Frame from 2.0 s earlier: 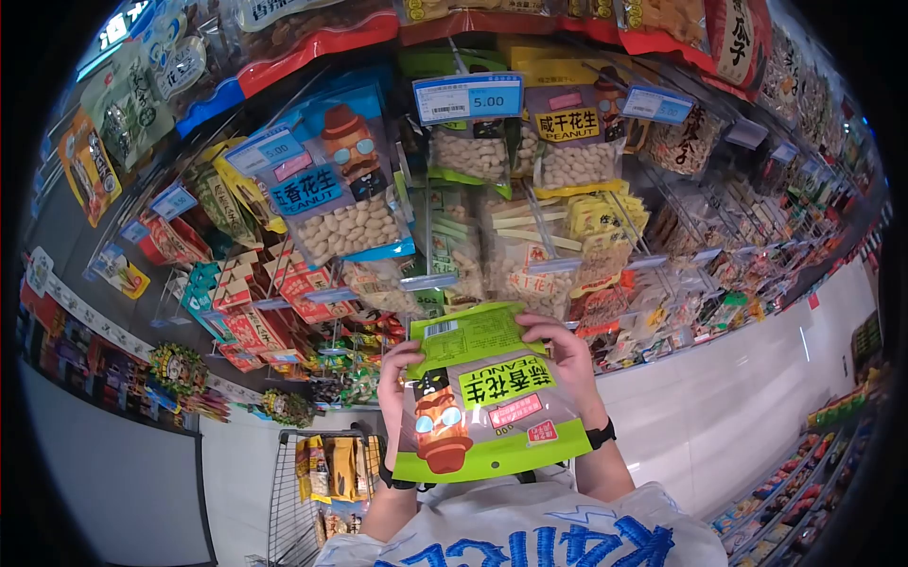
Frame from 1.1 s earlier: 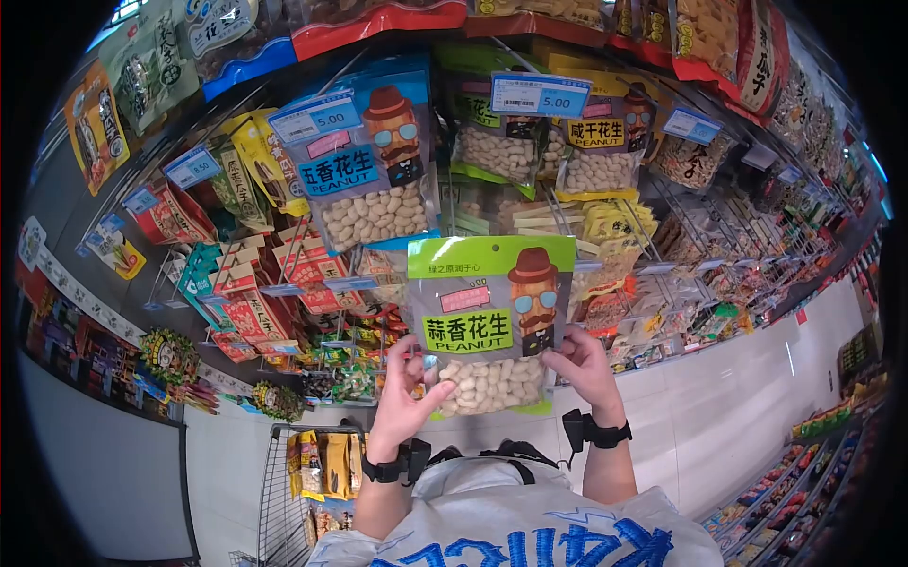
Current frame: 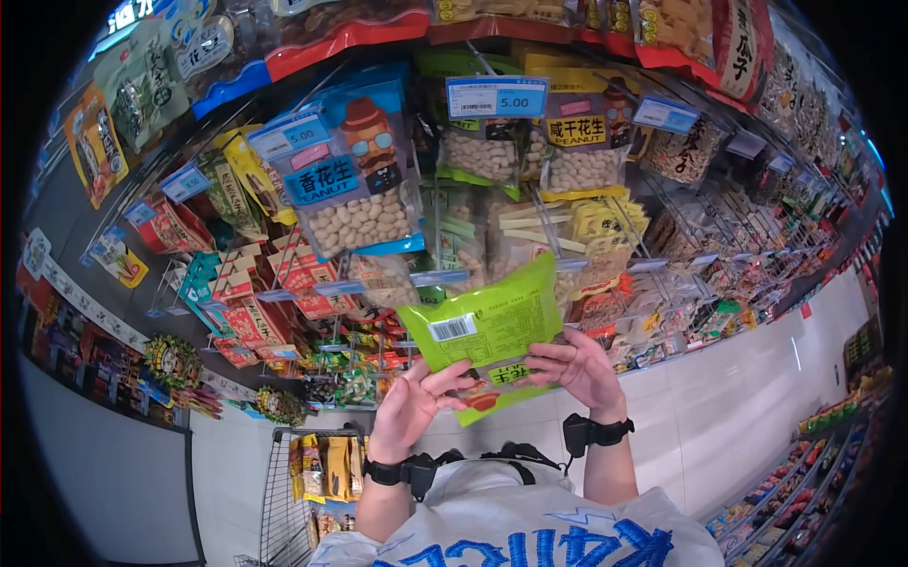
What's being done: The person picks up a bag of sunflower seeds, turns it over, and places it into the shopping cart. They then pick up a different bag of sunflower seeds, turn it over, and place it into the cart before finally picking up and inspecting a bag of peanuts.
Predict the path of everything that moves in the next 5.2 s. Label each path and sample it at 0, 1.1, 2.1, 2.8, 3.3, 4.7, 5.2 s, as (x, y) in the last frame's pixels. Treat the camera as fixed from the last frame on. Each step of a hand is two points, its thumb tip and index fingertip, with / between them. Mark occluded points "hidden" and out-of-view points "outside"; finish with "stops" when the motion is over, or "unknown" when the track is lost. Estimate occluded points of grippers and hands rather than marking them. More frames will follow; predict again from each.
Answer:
green bag of garlic peanuts: (485, 340) (466, 409) (363, 528) (337, 547) (364, 538) (356, 528) (356, 528)
left hand: (397, 378)/(447, 353) (447, 438)/(436, 414) outside outside (345, 566)/outside outside/(360, 563) (402, 529)/(400, 522)
right hand: (591, 358)/(552, 324) (525, 370)/(501, 363) (359, 559)/(353, 551) (324, 529)/(319, 525) (349, 522)/(350, 514) (416, 524)/(416, 507) (473, 488)/(477, 468)

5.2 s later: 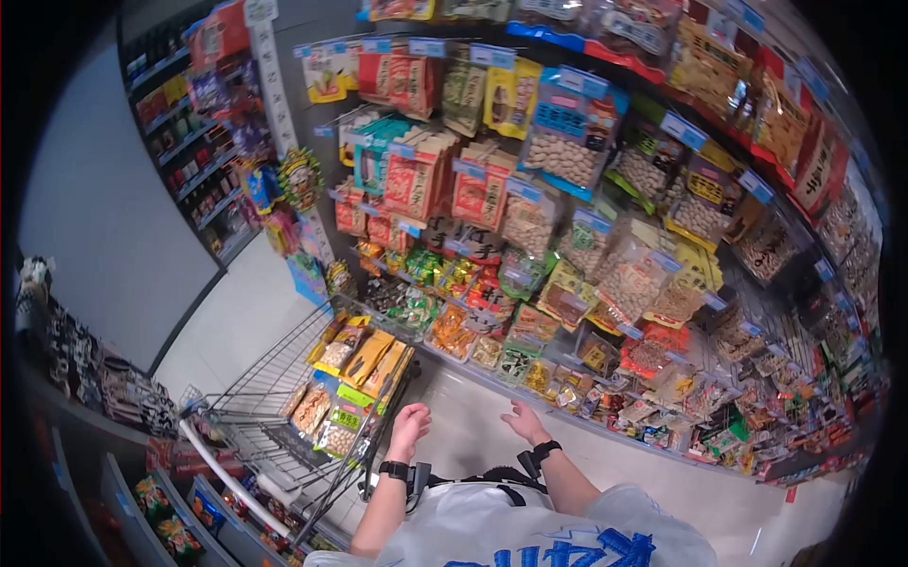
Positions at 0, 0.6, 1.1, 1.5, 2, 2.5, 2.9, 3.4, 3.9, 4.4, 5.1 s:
green bag of garlic peanuts: (645, 160) (645, 160) (645, 160) (647, 160) (651, 165) (662, 177) (670, 194) (661, 277) (655, 271) (588, 251) (625, 287)
left hand: (425, 410)/(425, 406) (617, 303)/(612, 298) (650, 174)/(644, 163) (638, 163)/(628, 153) (644, 176)/(626, 147) (649, 178)/(633, 152) (659, 202)/(646, 175) (652, 298)/(639, 271) (653, 320)/(654, 284) (589, 297)/(582, 267) (599, 295)/(596, 283)
right hand: (502, 414)/(511, 403) (636, 316)/(630, 310) (672, 179)/(681, 170) (654, 173)/(664, 166) (681, 169)/(673, 170) (702, 178)/(689, 180) (708, 209)/(694, 199) (686, 301)/(678, 287) (666, 302)/(669, 288) (611, 310)/(616, 293) (646, 341)/(645, 326)

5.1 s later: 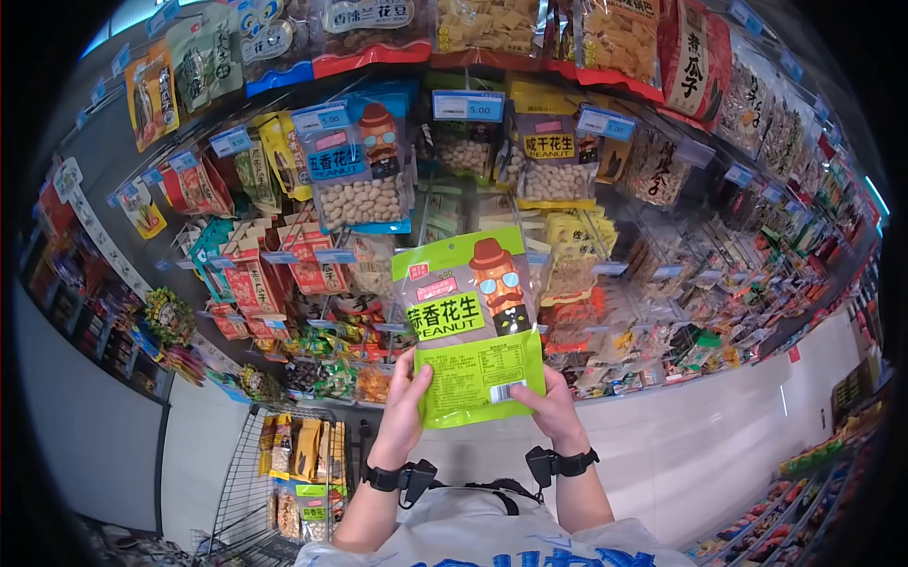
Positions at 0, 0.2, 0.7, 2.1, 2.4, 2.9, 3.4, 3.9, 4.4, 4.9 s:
green bag of garlic peanuts: (471, 329) (486, 313) (453, 291) (492, 392) (468, 420) (465, 362) (466, 388) (504, 373) (529, 396) (460, 429)
left hand: (428, 369)/(428, 347) (442, 384)/(422, 357) (488, 401)/(448, 356) (448, 402)/(437, 374) (428, 395)/(426, 376) (434, 402)/(408, 373) (431, 405)/(429, 391) (428, 380)/(465, 389) (463, 397)/(488, 395) (448, 461)/(419, 435)
right hand: (514, 390)/(509, 368) (513, 384)/(514, 362) (474, 416)/(480, 362) (518, 394)/(521, 365) (509, 401)/(512, 374) (509, 394)/(525, 371) (519, 391)/(509, 379) (567, 380)/(550, 370) (572, 392)/(557, 374) (506, 412)/(494, 391)

